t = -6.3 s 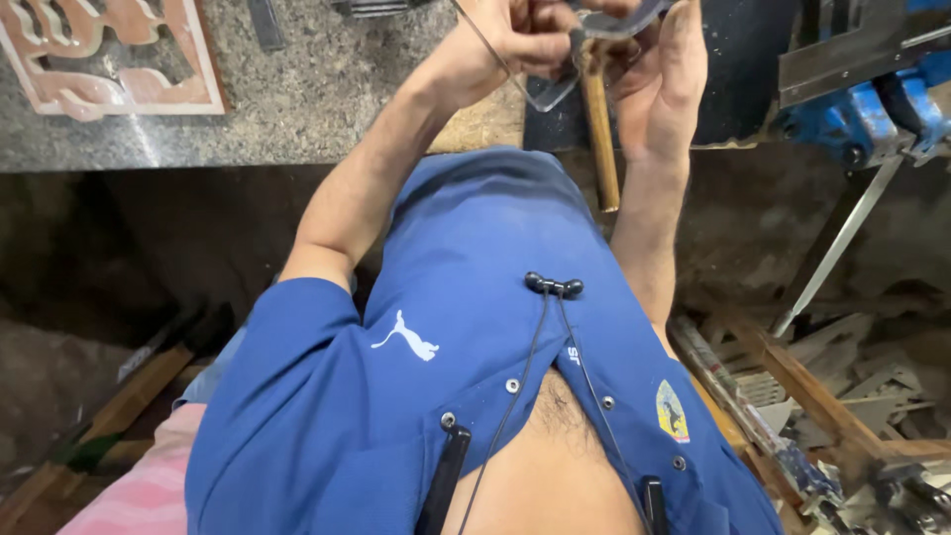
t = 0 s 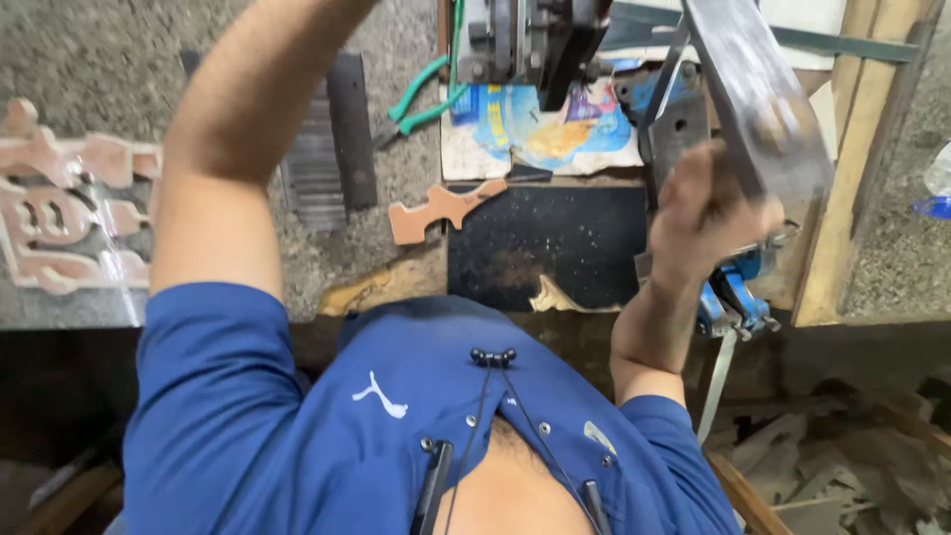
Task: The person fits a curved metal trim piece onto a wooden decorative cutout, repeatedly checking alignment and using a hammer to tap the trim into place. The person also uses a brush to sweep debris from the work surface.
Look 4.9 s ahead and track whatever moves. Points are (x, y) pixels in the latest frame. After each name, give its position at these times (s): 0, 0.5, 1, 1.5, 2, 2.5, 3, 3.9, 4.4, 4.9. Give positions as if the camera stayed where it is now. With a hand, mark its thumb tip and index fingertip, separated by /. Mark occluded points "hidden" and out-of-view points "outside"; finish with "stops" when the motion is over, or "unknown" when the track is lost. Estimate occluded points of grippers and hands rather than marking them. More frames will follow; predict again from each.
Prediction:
wooden-handled hammer: (746, 126) (730, 115) (607, 260) (543, 393) stops
small shaped wooden cutout: (443, 208) (443, 208) (443, 208) (443, 208) (484, 222) (506, 231) (520, 273) (499, 287) (477, 304) (479, 309)
bent metal trim strip: hidden hidden hidden (415, 186) (371, 227) (404, 266) (424, 235) (472, 251) (469, 251) (488, 259)
right hand: (706, 146)/(701, 143) (690, 130)/(673, 146) (598, 232)/(624, 232) (449, 207)/(490, 170) (507, 216)/(502, 184) (493, 225)/(536, 207) (534, 268)/(558, 227) (531, 265)/(538, 249) (511, 269)/(512, 260) (512, 281)/(518, 266)

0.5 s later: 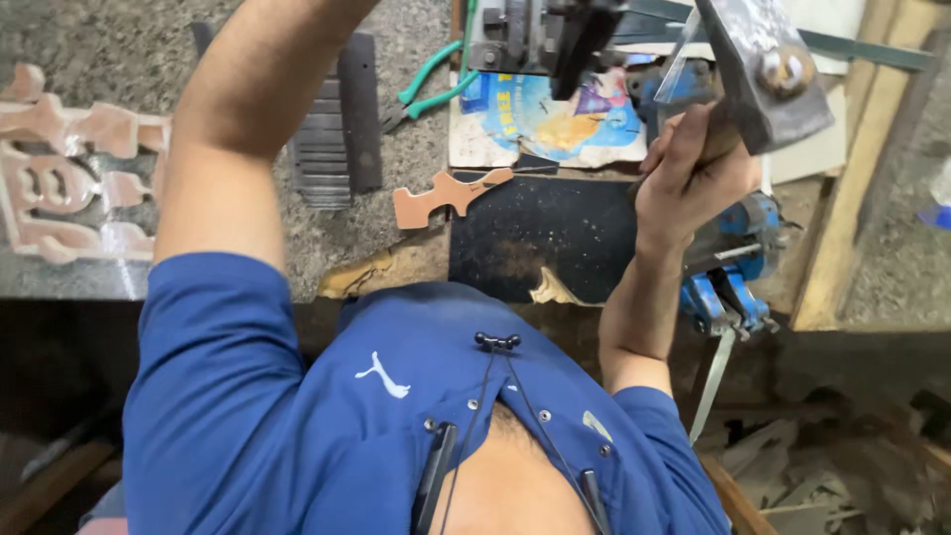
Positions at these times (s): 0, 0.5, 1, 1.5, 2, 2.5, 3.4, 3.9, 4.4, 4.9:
wooden-handled hammer: (746, 104) (610, 253) (541, 380) stops
small shaped wooden cutout: (447, 195) (447, 195) (447, 195) (489, 212) (510, 222) (523, 262) (502, 275) (479, 290) stops
bent metal trim strip: hidden hidden (422, 168) (376, 207) (407, 251) (429, 220) (476, 239) (473, 239) (491, 247) (486, 253)
right hand: (702, 124)/(684, 141) (602, 228)/(628, 228) (454, 196)/(497, 160) (511, 208)/(508, 175) (496, 216)/(541, 200) (536, 259)/(563, 219) (534, 255)/(542, 240) (514, 258)/(516, 249) (515, 270)/(521, 255) (513, 269)/(520, 255)

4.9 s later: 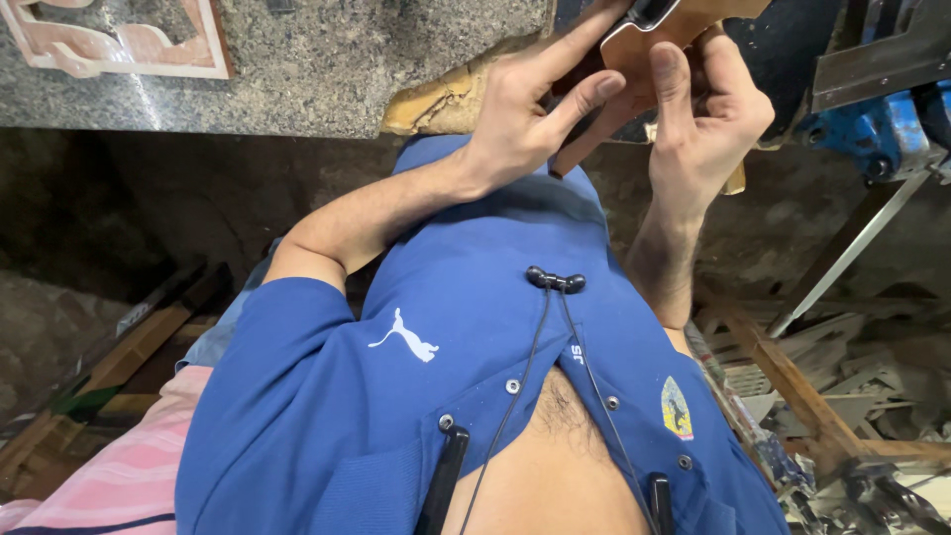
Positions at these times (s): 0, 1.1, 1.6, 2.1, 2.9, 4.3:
small shaped wooden cutout: (642, 56) (652, 88) (634, 84) (639, 74) (596, 82) (625, 102)
bent metal trim strip: (627, 21) (660, 36) (592, 62) (551, 62) (562, 84) (580, 125)
left hand: (615, 85)/(613, 2) (606, 17)/outside (599, 73)/(623, 18) (546, 35)/(580, 7) (561, 62)/outside (579, 108)/(586, 90)
right hand: (664, 46)/(671, 30) (661, 61)/(646, 32) (697, 49)/(652, 67) (685, 46)/(666, 48) (623, 39)/(619, 54) (697, 66)/(658, 85)

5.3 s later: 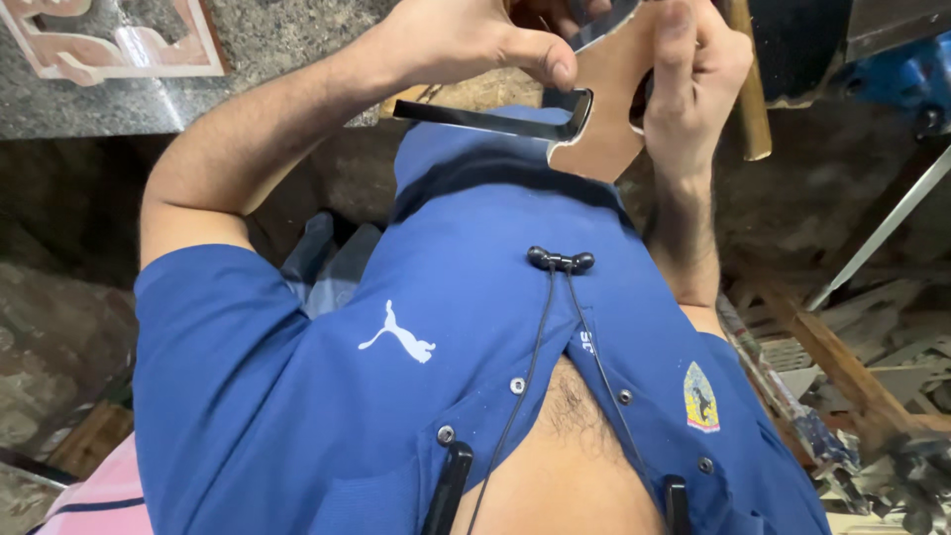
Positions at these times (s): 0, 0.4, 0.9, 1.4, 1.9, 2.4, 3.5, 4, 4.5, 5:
wooden-handled hammer: (750, 82) (750, 82) (750, 82) (750, 82) (750, 82) (750, 82) outside (875, 142) (779, 289) (834, 277)
small shaped wooden cutout: (617, 71) (610, 44) (612, 45) (615, 28) (644, 3) outside stops
bent metal trim strip: (576, 92) (572, 70) (577, 69) (579, 52) outside outside outside (783, 6) hidden hidden
left hand: (578, 72)/(592, 15) (569, 37)/(576, 6) (571, 45)/(575, 11) (566, 28)/outside outside outside outside (698, 62)/(712, 38) unknown
right hand: (678, 18)/(644, 44) outside/(651, 35) outside/(650, 36) outside/(650, 32) outside (610, 40)/(613, 38) outside (795, 141)/(780, 143) (714, 270)/(699, 268) (744, 258)/(727, 254)

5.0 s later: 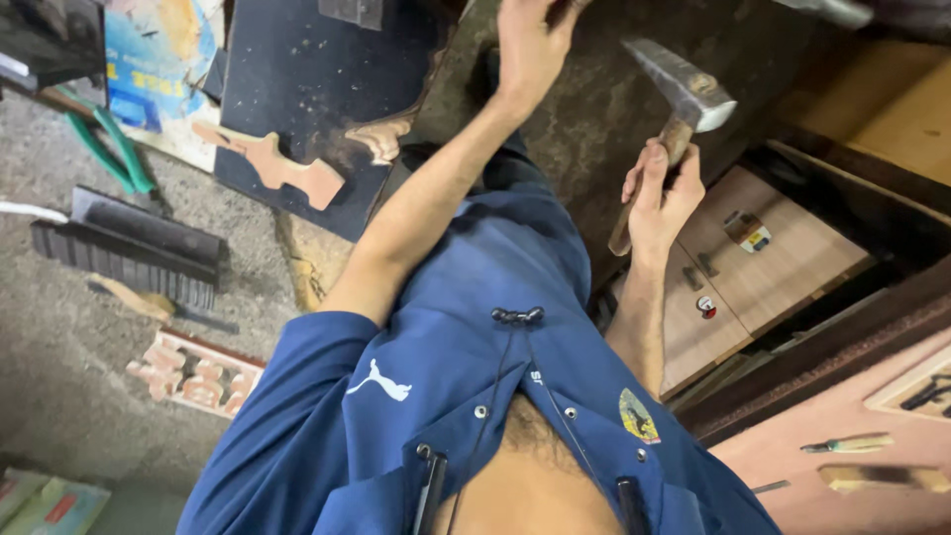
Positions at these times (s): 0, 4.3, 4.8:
wooden-handled hammer: (673, 141) (755, 28) (756, 59)
right hand: (659, 144)/(652, 147) (659, 97)/(638, 107) (682, 95)/(661, 101)

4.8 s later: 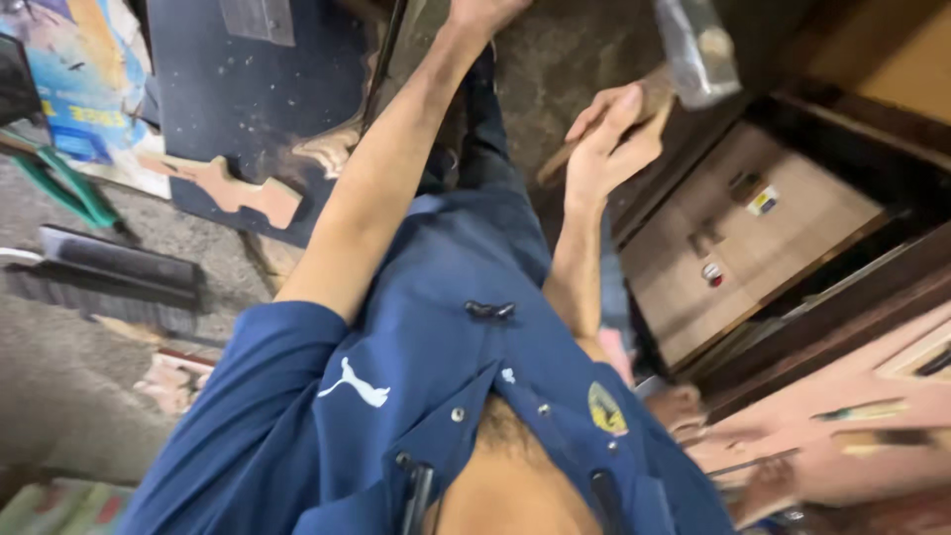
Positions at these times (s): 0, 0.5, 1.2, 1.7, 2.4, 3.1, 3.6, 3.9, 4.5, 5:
wooden-handled hammer: (658, 89) (656, 187) (44, 467) outside outside outside outside outside outside hidden
small shaped wooden cutout: (226, 187) (226, 187) (226, 187) (171, 171) outside (11, 371) (16, 369) (7, 379) (21, 400) outside
bent metal trim strip: hidden (647, 8) (175, 139) (132, 276) (72, 310) (83, 286) (124, 265) (139, 271) (147, 291) (155, 279)
right hand: (630, 94)/(612, 99) (657, 161)/(649, 151) (381, 116)/(352, 85) (274, 130)/(237, 94) (135, 227)/(84, 184) (159, 223)/(93, 187) (156, 215)/(99, 181) (140, 225)/(99, 178) (163, 257)/(135, 209) (128, 308)/(131, 256)

